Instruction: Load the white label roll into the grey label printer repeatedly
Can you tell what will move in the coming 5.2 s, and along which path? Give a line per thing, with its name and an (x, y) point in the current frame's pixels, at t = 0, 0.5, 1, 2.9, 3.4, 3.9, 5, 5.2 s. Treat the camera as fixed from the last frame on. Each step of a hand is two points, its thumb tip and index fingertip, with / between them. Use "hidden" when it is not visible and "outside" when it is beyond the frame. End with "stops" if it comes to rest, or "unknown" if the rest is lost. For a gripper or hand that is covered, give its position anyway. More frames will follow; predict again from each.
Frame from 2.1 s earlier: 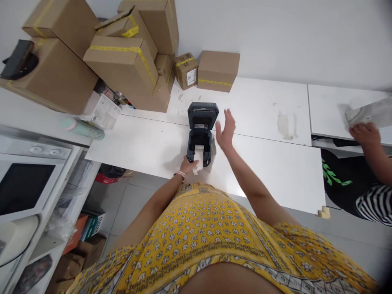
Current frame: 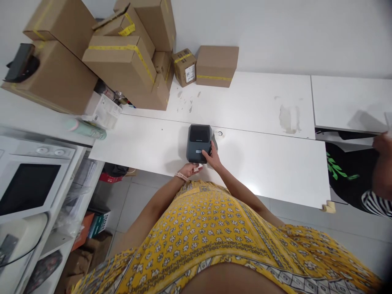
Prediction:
grey label printer: (199, 144) (199, 142) (199, 140) hidden (199, 139) (200, 133) stops
wide white label roll: (219, 136) (219, 136) (219, 136) (219, 136) (219, 136) hidden (203, 134) (198, 141)
left hand: (201, 164)/(199, 163) (187, 160)/(185, 160) (184, 135)/(191, 140) unknown
right hand: (201, 150)/(211, 139) (196, 149)/(211, 138) (209, 142)/(213, 135) (226, 156)/(227, 152) (222, 150)/(214, 148) (214, 121)/(210, 112) (200, 143)/(200, 131) (199, 147)/(197, 135)

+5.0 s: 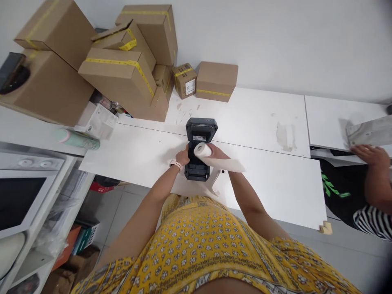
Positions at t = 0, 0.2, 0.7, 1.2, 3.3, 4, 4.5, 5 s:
grey label printer: (200, 148) (199, 148) (200, 148) (200, 149) (199, 161) stops
wide white label roll: (203, 152) (197, 158) stops
left hand: (187, 160)/(187, 145) (187, 160)/(188, 146) (188, 160)/(187, 146) (190, 168)/(189, 167) (200, 189)/(196, 190) (185, 175)/(183, 173) (189, 163)/(191, 166) (188, 156)/(189, 158)
right hand: (200, 161)/(200, 148) (198, 164)/(197, 151) (195, 162)/(194, 150) (218, 143)/(216, 136) (201, 169)/(211, 157) (197, 168)/(208, 157) (204, 167)/(211, 162) unknown

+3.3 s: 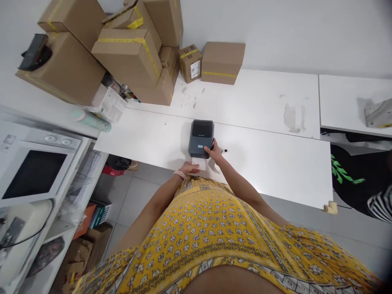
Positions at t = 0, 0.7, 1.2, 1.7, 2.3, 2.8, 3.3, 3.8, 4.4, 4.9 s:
grey label printer: (202, 139) (201, 139) (200, 138) (200, 134) (201, 125) (203, 126) stops
narrow white label roll: (225, 152) (225, 152) (225, 152) (225, 152) (225, 152) (225, 152) (225, 152) (225, 152) (226, 144) (201, 142)
wide white label roll: (202, 135) (202, 135) (202, 135) (202, 135) (202, 135) (201, 134) (220, 127) (222, 130) stops
left hand: (203, 165)/(198, 167) (188, 151)/(186, 151) (192, 139)/(194, 143) (191, 130)/(192, 134) (189, 134)/(188, 132) (193, 140)/(191, 141) unknown

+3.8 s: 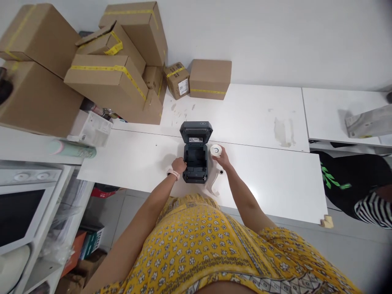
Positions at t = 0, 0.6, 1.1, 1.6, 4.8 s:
narrow white label roll: (220, 172) (221, 167) (195, 165) (195, 165) hidden
left hand: (186, 163)/(184, 164) (186, 162)/(184, 163) (187, 163)/(185, 164) (189, 164)/(186, 165) (196, 185)/(193, 190)
right hand: (215, 158)/(218, 146) (218, 168)/(216, 165) (191, 164)/(192, 160) (191, 164)/(192, 159) unknown

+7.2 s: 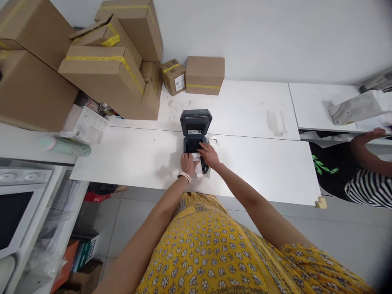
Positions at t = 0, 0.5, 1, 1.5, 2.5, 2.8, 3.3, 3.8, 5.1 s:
left hand: (198, 162)/(193, 158) (198, 163)/(193, 158) (197, 164)/(194, 158) (196, 165)/(195, 158) (196, 169)/(200, 161) (197, 169)/(200, 161) (196, 169)/(200, 162) (197, 171)/(201, 163) (193, 184)/(199, 175)
right hand: (202, 154)/(197, 150) (200, 154)/(198, 147) (203, 159)/(198, 146) (202, 159)/(201, 142) (203, 157)/(203, 148) (202, 158)/(203, 147) (201, 159)/(203, 144) (202, 158)/(202, 144) (205, 136)/(210, 125)

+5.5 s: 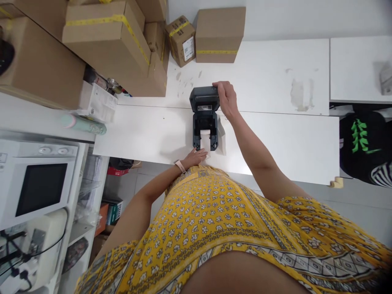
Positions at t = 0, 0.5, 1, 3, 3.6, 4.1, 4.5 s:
grey label printer: (205, 118) (205, 129) (205, 129) (206, 130) (206, 118) (206, 119) hidden
left hand: (200, 161)/(208, 159) (206, 165)/(211, 164) (198, 142)/(194, 138) (192, 135)/(195, 138) unknown
right hand: (222, 87)/(211, 83) (211, 132)/(208, 125) (210, 142)/(210, 131) (207, 137)/(220, 124) (219, 104)/(228, 91) (207, 131)/(202, 128) (205, 136)/(202, 131)

